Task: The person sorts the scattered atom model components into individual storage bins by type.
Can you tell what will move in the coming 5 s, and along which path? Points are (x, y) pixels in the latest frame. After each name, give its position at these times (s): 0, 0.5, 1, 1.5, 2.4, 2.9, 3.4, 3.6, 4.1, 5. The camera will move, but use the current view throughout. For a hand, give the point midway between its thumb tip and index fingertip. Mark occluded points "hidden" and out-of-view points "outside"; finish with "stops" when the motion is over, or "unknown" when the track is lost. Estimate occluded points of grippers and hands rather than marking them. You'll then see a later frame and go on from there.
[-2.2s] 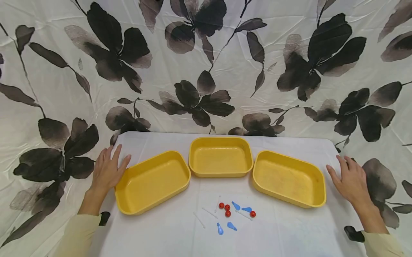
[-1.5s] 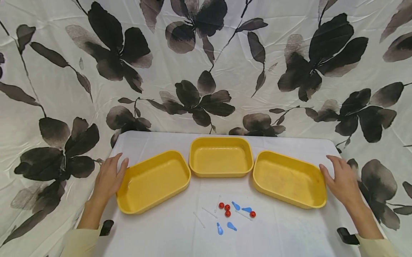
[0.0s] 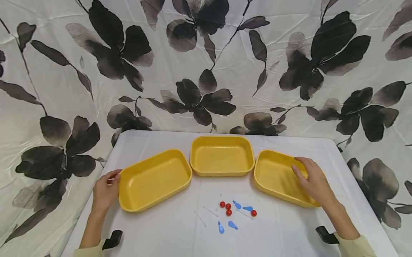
red atom model ball: (222, 204) (222, 204) (222, 204) (222, 204) (222, 204) (222, 204) (222, 204) (221, 205) (219, 199) (206, 181)
right hand: (285, 162) (274, 165) (260, 169) (248, 174) (227, 188) (217, 197) (213, 204) (213, 206) (211, 200) (199, 182)

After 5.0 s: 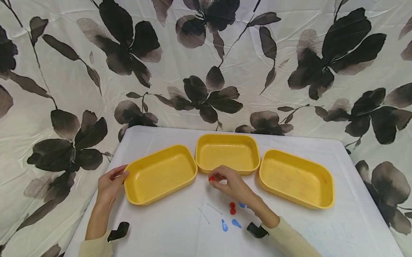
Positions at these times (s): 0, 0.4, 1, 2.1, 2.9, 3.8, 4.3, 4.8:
red atom model ball: (211, 179) (204, 173) (192, 169) (182, 170) (180, 173) hidden hidden (183, 179)
right hand: (204, 180) (197, 174) (185, 170) (175, 173) (175, 177) (174, 176) (174, 172) (182, 167)

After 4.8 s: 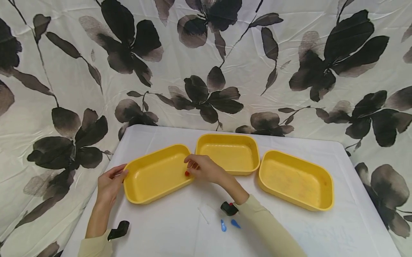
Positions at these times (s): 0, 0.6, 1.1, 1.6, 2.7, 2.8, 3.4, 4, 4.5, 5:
red atom model ball: (232, 204) (232, 204) (232, 204) (232, 204) hidden hidden (230, 205) (230, 198) (226, 192) (218, 185)
right hand: (181, 167) (192, 170) (201, 177) (209, 185) (220, 202) (221, 203) (221, 205) (221, 201) (218, 193) (211, 185)

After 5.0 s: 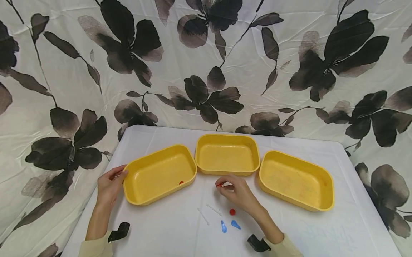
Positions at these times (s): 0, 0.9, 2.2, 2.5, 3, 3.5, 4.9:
red atom model ball: (219, 186) (203, 173) (182, 172) (178, 174) hidden hidden (184, 162)
right hand: (211, 186) (195, 174) (174, 175) (172, 178) (173, 180) (173, 178) (193, 173)

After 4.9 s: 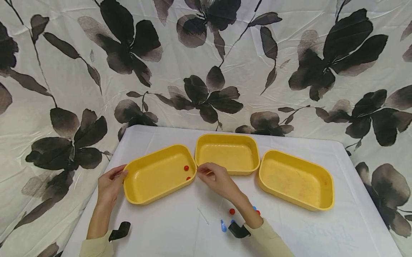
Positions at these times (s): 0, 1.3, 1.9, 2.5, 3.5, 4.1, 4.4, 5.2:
red atom model ball: (232, 211) (232, 211) (232, 211) (232, 210) (230, 205) (227, 197) (223, 194) (210, 186)
right hand: (192, 173) (217, 191) (221, 203) (223, 211) (222, 205) (218, 198) (215, 195) (201, 187)

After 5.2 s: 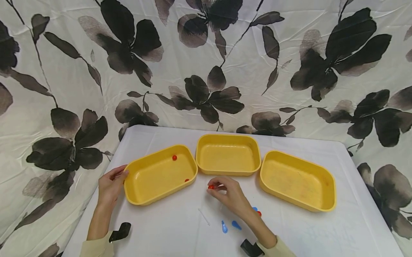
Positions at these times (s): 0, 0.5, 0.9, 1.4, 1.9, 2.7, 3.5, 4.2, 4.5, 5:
red atom model ball: (211, 187) (204, 182) (199, 177) (193, 173) (188, 171) (184, 174) (181, 173) hidden hidden hidden
right hand: (202, 187) (195, 183) (191, 178) (185, 175) (181, 173) (175, 175) (172, 176) stops

